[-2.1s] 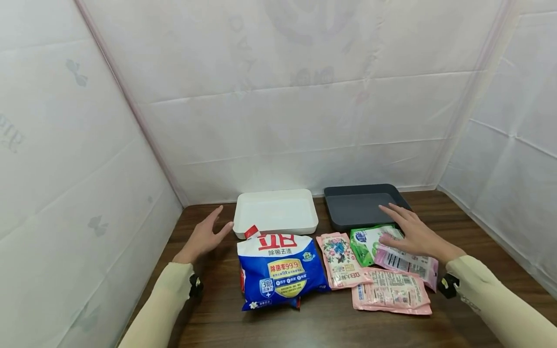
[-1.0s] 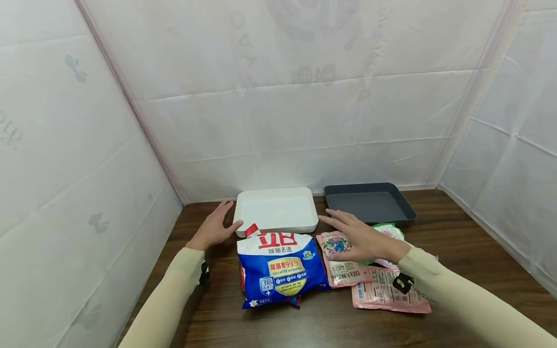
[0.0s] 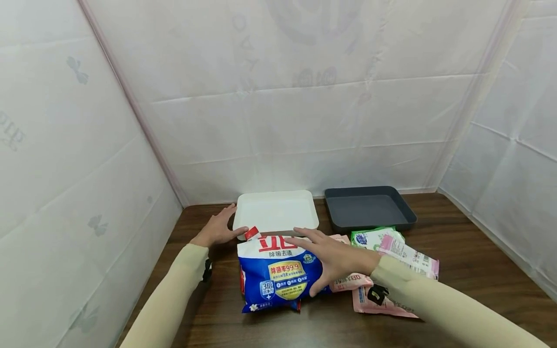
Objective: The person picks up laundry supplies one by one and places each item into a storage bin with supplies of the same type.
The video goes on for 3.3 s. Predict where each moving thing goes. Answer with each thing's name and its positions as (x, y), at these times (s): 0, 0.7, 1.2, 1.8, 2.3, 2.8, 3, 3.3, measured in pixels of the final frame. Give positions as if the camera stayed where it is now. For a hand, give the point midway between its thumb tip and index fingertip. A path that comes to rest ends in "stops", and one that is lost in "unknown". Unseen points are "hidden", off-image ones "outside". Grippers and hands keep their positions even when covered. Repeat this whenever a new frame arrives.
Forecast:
right hand: (289, 265) (280, 273) stops

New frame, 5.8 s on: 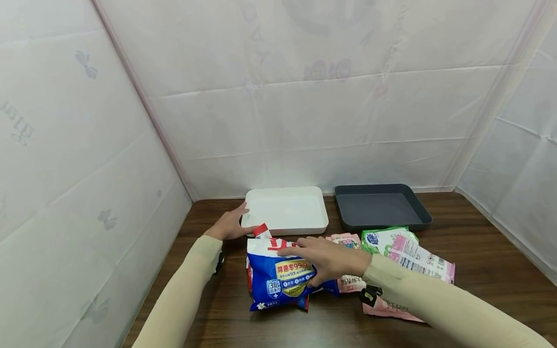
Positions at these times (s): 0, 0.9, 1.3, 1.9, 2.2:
right hand: (284, 272) (290, 274) (289, 271) (293, 269) (294, 266)

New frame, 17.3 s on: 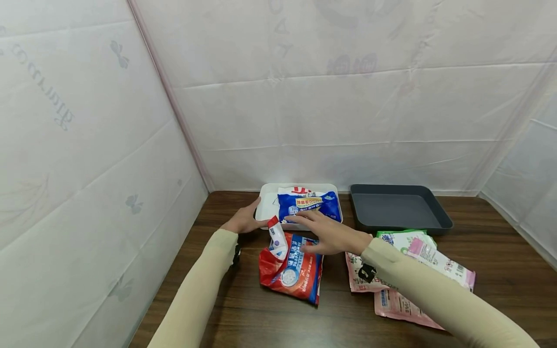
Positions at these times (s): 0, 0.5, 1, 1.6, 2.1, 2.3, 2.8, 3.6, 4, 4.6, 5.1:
right hand: (286, 235) (283, 240) (279, 247) (276, 257) (275, 262) stops

